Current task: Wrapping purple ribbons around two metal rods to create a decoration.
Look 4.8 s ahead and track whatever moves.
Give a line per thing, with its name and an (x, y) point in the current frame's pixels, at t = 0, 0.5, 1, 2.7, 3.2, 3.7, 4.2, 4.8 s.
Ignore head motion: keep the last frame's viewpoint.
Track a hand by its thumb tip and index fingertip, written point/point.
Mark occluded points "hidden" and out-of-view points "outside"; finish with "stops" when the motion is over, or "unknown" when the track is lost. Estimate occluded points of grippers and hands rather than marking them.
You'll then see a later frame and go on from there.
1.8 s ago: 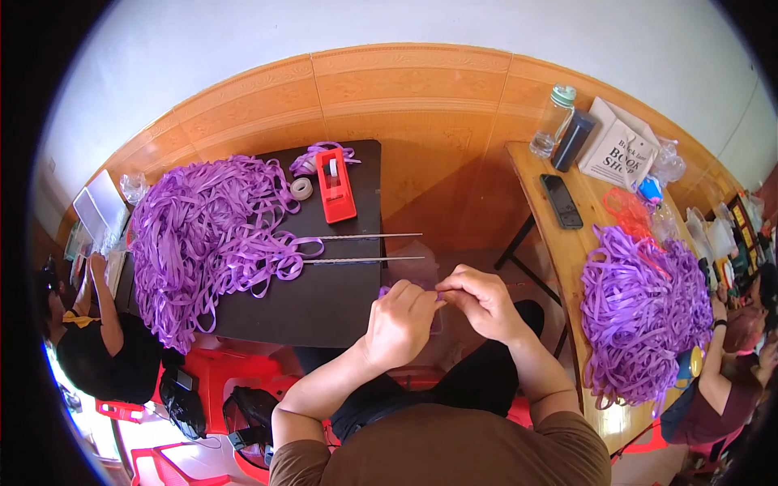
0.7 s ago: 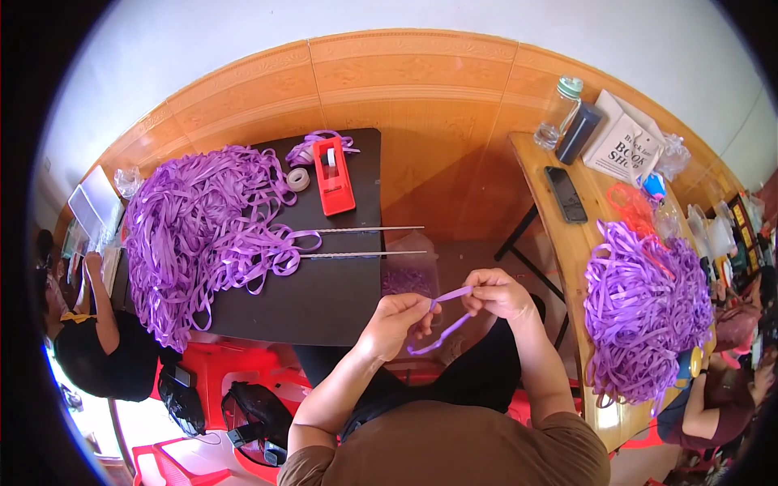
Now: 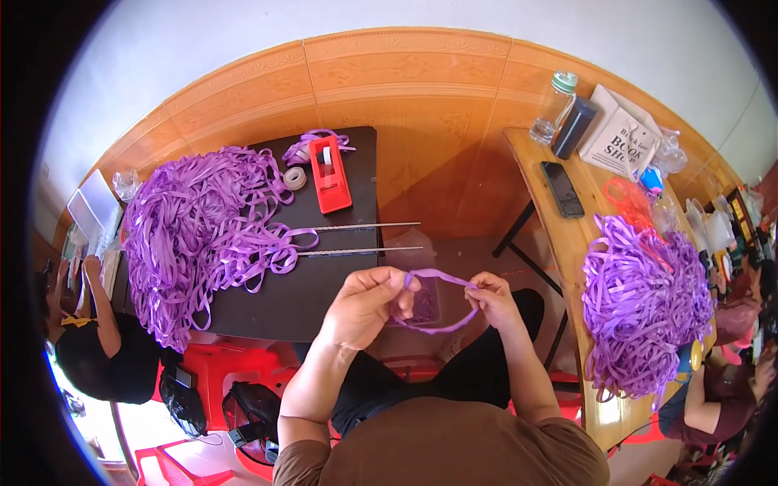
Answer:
purple ribbon loop: (438, 279) (430, 266) (422, 270) (442, 306) (429, 242) (399, 235) (407, 264) (405, 277)
left hand: (397, 274)/(417, 287) (355, 264)/(371, 270) (334, 258)/(348, 259) (435, 313)/(442, 315) (427, 261)/(430, 257) (400, 247)/(402, 243) (418, 303)/(421, 299) (412, 328)/(411, 325)
right hand: (470, 290)/(473, 289) (494, 284)/(491, 278) (513, 284)/(500, 272) (463, 288)/(454, 277) (437, 223)/(431, 218) (401, 228)/(395, 222) (405, 299)/(404, 295) (408, 326)/(409, 328)

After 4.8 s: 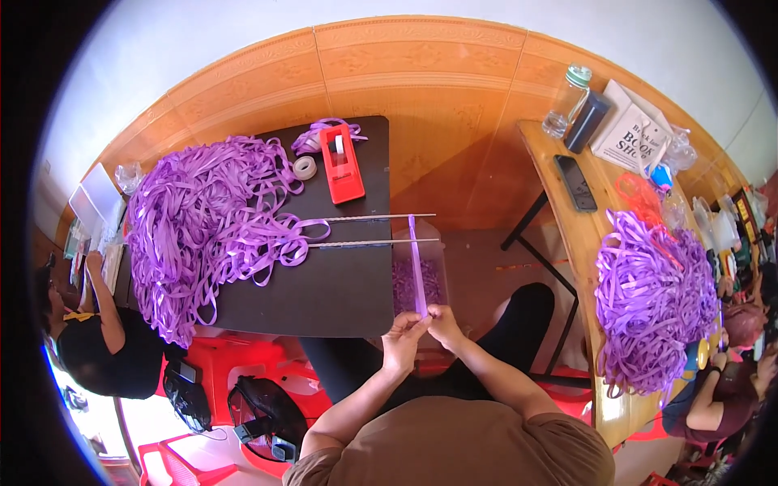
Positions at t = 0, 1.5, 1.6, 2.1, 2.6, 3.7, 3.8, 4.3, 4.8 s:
purple ribbon loop: (417, 270) (423, 284) (422, 282) (427, 281) (438, 285) (464, 306) (464, 307) (461, 322) (451, 336)
left hand: (424, 321)/(424, 318) (429, 333)/(429, 332) (430, 327)/(430, 324) (429, 293)/(431, 290) (422, 240)/(426, 241) (456, 307)/(457, 298) (457, 308)/(458, 299) (456, 315)/(456, 313) (449, 327)/(456, 334)
right hand: (419, 320)/(420, 321) (434, 347)/(437, 344) (434, 348)/(436, 346) (440, 344)/(440, 340) (455, 337)/(456, 333) (473, 305)/(470, 303) (470, 306)/(468, 304) (466, 308)/(466, 309) (466, 325)/(465, 320)

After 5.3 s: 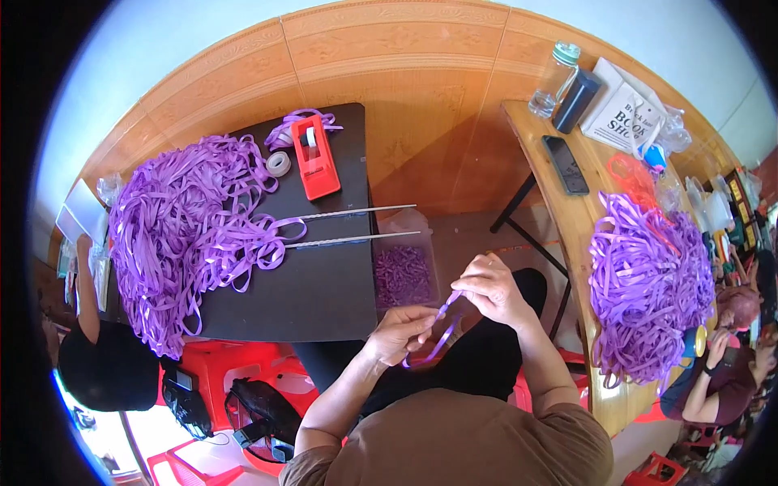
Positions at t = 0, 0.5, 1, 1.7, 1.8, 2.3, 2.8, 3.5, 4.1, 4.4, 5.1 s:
purple ribbon loop: (442, 323) (438, 266) (404, 215) (402, 252) (401, 256) (402, 275) (402, 274) (398, 272) (400, 279) (403, 282) (401, 274)
left hand: (431, 319)/(441, 317) (436, 287)/(438, 286) (410, 238)/(412, 233) (410, 295)/(411, 292) (408, 306)/(409, 304) (403, 317)/(408, 317) (402, 339)/(406, 340) (397, 338)/(399, 330) (402, 332)/(401, 325) (406, 324)/(409, 317) (405, 326)/(411, 324)
right hand: (463, 294)/(458, 288) (448, 246)/(442, 239) (412, 191)/(399, 185) (395, 281)/(391, 277) (404, 312)/(399, 311) (406, 343)/(398, 342) (412, 311)/(413, 313) (406, 322)/(407, 323) (408, 353)/(402, 349) (411, 362)/(404, 357) (414, 298)/(399, 287)

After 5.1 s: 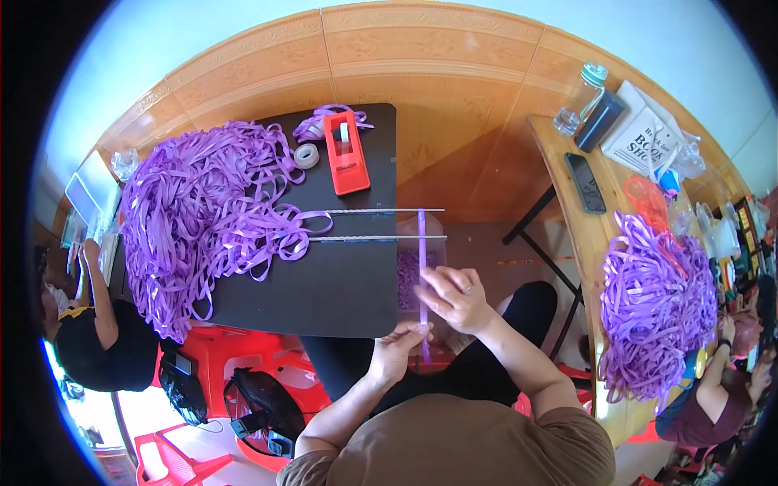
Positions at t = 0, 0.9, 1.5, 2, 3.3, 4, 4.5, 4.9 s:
purple ribbon loop: (423, 277) (432, 276) (423, 271) (441, 258) (418, 239) (419, 253) (420, 258) (421, 204)
left hand: (422, 329)/(427, 327) (426, 246)/(438, 233) (402, 224)/(418, 207) (410, 226)/(422, 222) (425, 264)/(430, 259) (419, 305)/(429, 312) (406, 308)/(423, 318) (427, 268)/(430, 258)
right hand: (434, 301)/(421, 290) (432, 322)/(427, 312) (428, 320)/(421, 311) (442, 221)/(435, 211) (427, 291)/(429, 298) (432, 297)/(424, 285) (428, 287)/(420, 277) (421, 184)/(419, 189)

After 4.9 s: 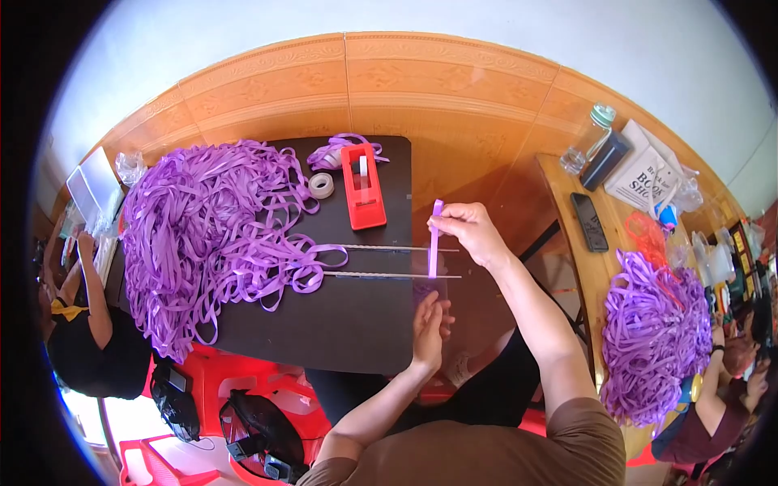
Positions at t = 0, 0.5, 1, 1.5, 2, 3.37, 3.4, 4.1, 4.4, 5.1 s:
purple ribbon loop: (434, 243) (430, 266) (424, 261) (426, 260) (429, 263) (433, 269) (433, 269) (435, 278) (432, 262) (431, 264)
left hand: (436, 304)/(437, 294) (429, 261)/(423, 246) (425, 274)/(429, 261) (425, 280)/(431, 265) (429, 287)/(439, 285) (390, 270)/(438, 273) stops
right hand: (435, 223)/(433, 228) (430, 256)/(423, 258) (438, 287)/(432, 273) (429, 284)/(425, 286) (428, 281)/(423, 286) (361, 180)/(363, 185) (361, 178)/(362, 182) (386, 226)/(391, 229) (432, 237)/(437, 245) (432, 263)/(441, 269)

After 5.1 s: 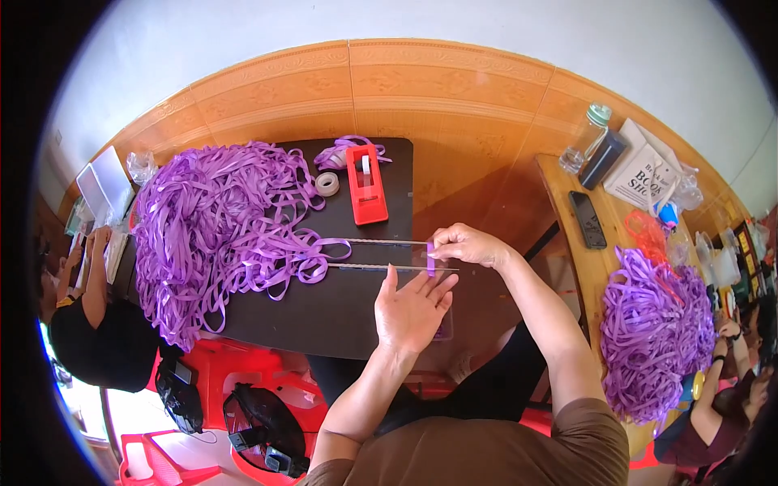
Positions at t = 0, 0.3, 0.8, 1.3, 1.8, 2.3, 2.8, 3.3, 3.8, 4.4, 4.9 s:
right hand: (432, 258)/(440, 263) (427, 257)/(447, 259) (431, 259)/(444, 264) (428, 250)/(449, 259) (423, 244)/(424, 243) (451, 256)/(446, 262) (423, 265)/(419, 263) (421, 257)/(414, 251) (452, 240)/(426, 240) (463, 235)/(423, 230) (458, 249)/(465, 234)

